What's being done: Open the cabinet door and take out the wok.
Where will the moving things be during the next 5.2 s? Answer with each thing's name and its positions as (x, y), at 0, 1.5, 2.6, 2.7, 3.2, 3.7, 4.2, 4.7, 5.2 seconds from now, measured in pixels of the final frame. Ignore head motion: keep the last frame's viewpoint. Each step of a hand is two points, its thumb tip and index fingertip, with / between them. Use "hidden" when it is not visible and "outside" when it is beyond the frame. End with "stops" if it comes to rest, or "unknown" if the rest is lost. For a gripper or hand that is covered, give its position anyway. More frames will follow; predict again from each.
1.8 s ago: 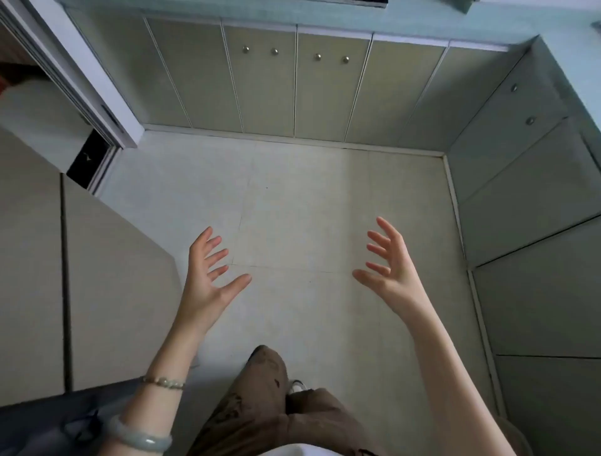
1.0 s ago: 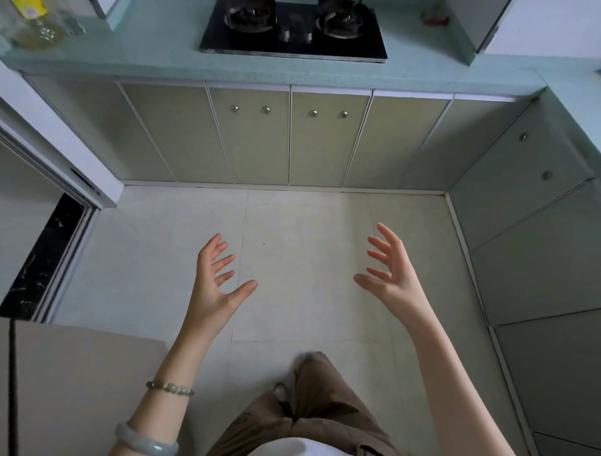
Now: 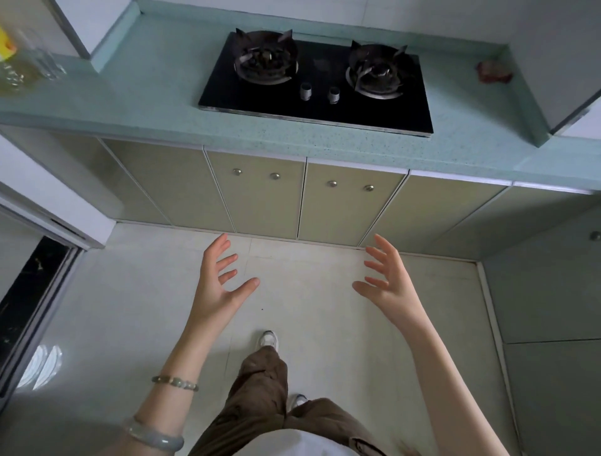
olive cabinet door with two round vents: (261, 196) (261, 196) (261, 196) (261, 196) (261, 196) (261, 196) (273, 212) (260, 222) (225, 231)
left hand: (257, 281)/(229, 237) (266, 159)/(251, 127) (275, 221)/(263, 195) (278, 223)/(265, 200) (281, 230)/(269, 209) (292, 178)/(289, 163) (298, 168)/(298, 159) (268, 204)/(276, 194) (201, 236)/(210, 226)
right hand: (353, 285)/(372, 237) (322, 163)/(340, 132) (315, 221)/(329, 194) (311, 227)/(323, 201) (309, 235)/(321, 213) (308, 190)/(318, 164) (317, 191)/(322, 165) (302, 196)/(284, 179) (237, 223)/(210, 215)

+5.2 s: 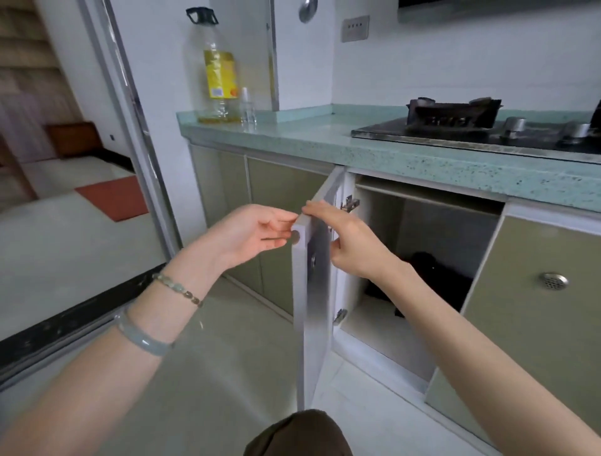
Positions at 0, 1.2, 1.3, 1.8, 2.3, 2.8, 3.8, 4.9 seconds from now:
olive cabinet door with two round vents: (317, 291) (285, 269) stops
olive cabinet door with two round vents: (526, 329) (526, 329) (526, 329) (586, 361) (588, 384) outside outside outside
left hand: (278, 228)/(299, 221) (355, 259)/(348, 223) (398, 268)/(390, 232) (507, 306)/(484, 267) (497, 335)/(491, 325) outside/(578, 436) outside (386, 299)/(393, 315)
right hand: (344, 243)/(308, 208) (403, 255)/(382, 222) (437, 263)/(419, 230) (501, 260)/(492, 238) (514, 299)/(499, 274) outside unknown

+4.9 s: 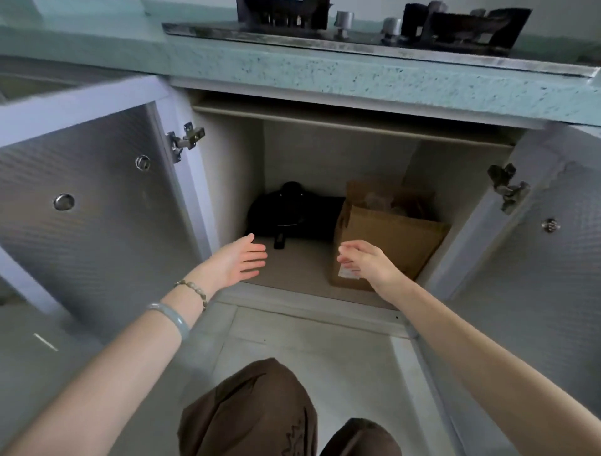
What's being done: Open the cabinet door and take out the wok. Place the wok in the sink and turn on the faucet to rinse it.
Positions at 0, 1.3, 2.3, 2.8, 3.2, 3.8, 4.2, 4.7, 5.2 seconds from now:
black wok with long handle: (287, 213) (276, 219) (279, 226) (278, 218) (281, 225) (281, 221) (270, 74) hidden hidden
left hand: (256, 237)/(267, 250) (286, 271)/(285, 271) (257, 246)/(257, 249) (259, 250)/(258, 246) (260, 275)/(258, 266) (242, 351)/(240, 333) (127, 421)/(116, 336) unknown
right hand: (341, 246)/(340, 247) (276, 250)/(275, 257) (285, 266)/(290, 268) (299, 277)/(299, 275) (324, 301)/(326, 298) (455, 437)/(465, 435) unknown

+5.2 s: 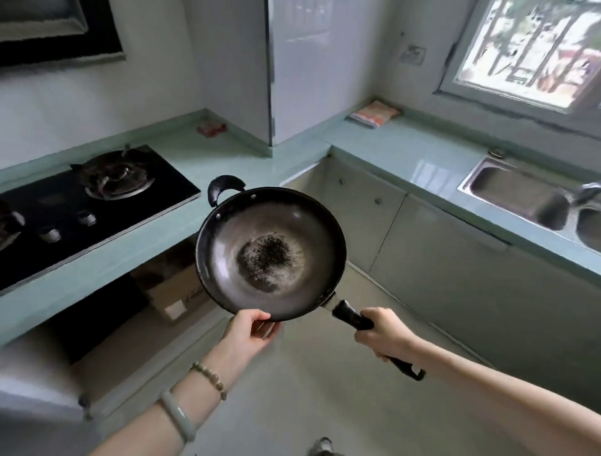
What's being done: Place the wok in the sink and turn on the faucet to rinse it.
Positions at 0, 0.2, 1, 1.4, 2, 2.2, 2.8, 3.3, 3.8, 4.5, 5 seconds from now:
black wok with long handle: (271, 254) (308, 237) (392, 162) (402, 138) (410, 134) (410, 134) (406, 138) (407, 139) (404, 138) (406, 143) (452, 142)
left hand: (269, 321)/(268, 313) (302, 300)/(302, 292) (383, 202)/(385, 195) (388, 169)/(390, 162) (399, 159)/(400, 153) (399, 158)/(400, 153) (399, 160)/(398, 157) (364, 128)/(360, 132) (387, 112)/(381, 120) (392, 116)/(390, 121) (439, 114)/(436, 115)
right hand: (364, 338)/(369, 334) (392, 325)/(396, 320) (449, 220)/(452, 218) (439, 186)/(442, 184) (445, 169)/(448, 167) (444, 168)/(446, 166) (438, 168)/(441, 170) (439, 154)/(441, 156) (429, 162)/(442, 164) (443, 167)/(444, 166) (497, 176)/(499, 170)

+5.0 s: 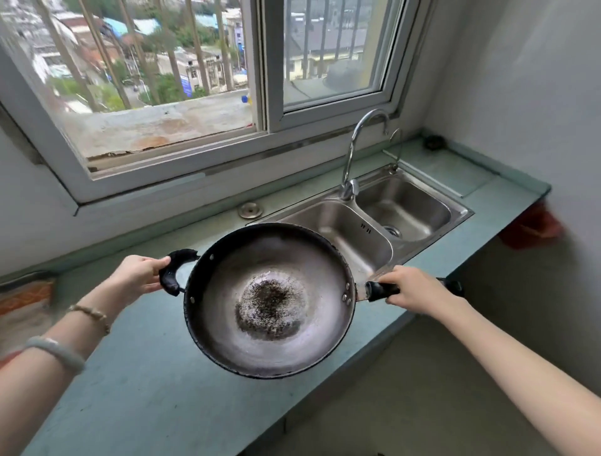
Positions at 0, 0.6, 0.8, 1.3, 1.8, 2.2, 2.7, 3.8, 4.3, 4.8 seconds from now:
black wok with long handle: (269, 300) (436, 254) (445, 238) (444, 198) (422, 194) (411, 197) (409, 199) (417, 192) stops
left hand: (170, 260)/(167, 267) (331, 220)/(329, 225) (347, 210)/(345, 213) (364, 201)/(358, 205) (362, 217)/(353, 221) (355, 222)/(345, 228) (352, 225)/(343, 230) (348, 205)/(342, 205) (350, 198)/(345, 201) (349, 197)/(351, 195)
right hand: (388, 299)/(371, 284) (525, 258)/(508, 241) (524, 241)/(511, 227) (495, 191)/(487, 185) (451, 177)/(443, 178) (437, 182)/(428, 183) (437, 189)/(425, 185) (383, 127)/(375, 126) (401, 144)/(395, 143) (401, 145)/(396, 144)

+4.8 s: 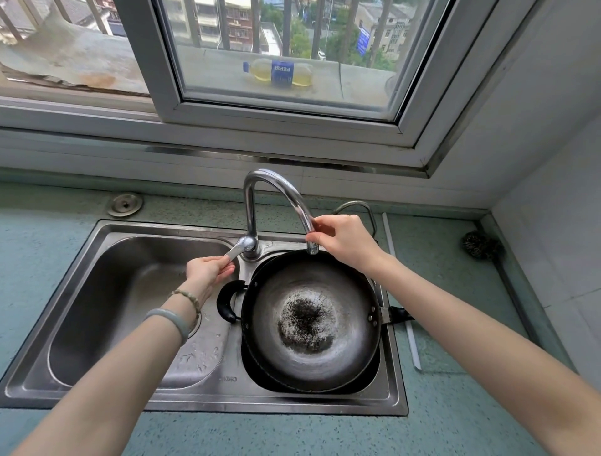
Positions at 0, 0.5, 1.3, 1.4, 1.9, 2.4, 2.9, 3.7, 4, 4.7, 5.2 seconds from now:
black wok with long handle: (311, 321) (311, 321) (311, 321) (311, 321) (315, 320) (319, 315) (317, 326) (312, 335) (307, 318) (310, 335) (310, 314)
left hand: (228, 260)/(228, 261) (229, 258)/(229, 259) (220, 262)/(219, 272) (220, 279)/(210, 286) (224, 303)/(227, 307) (219, 306)/(220, 311) (215, 299)/(213, 299) (212, 291)/(209, 294) (203, 291)/(202, 289) (208, 289)/(207, 293) (203, 303)/(201, 298)
right hand: (307, 236)/(308, 229) (306, 235)/(307, 229) (328, 243)/(325, 238) (352, 269)/(350, 263) (409, 320)/(403, 307) (415, 301)/(411, 290) (413, 331)/(400, 313) (413, 345)/(398, 325) (404, 328)/(391, 307) (417, 345)/(401, 327) (411, 317)/(401, 304)

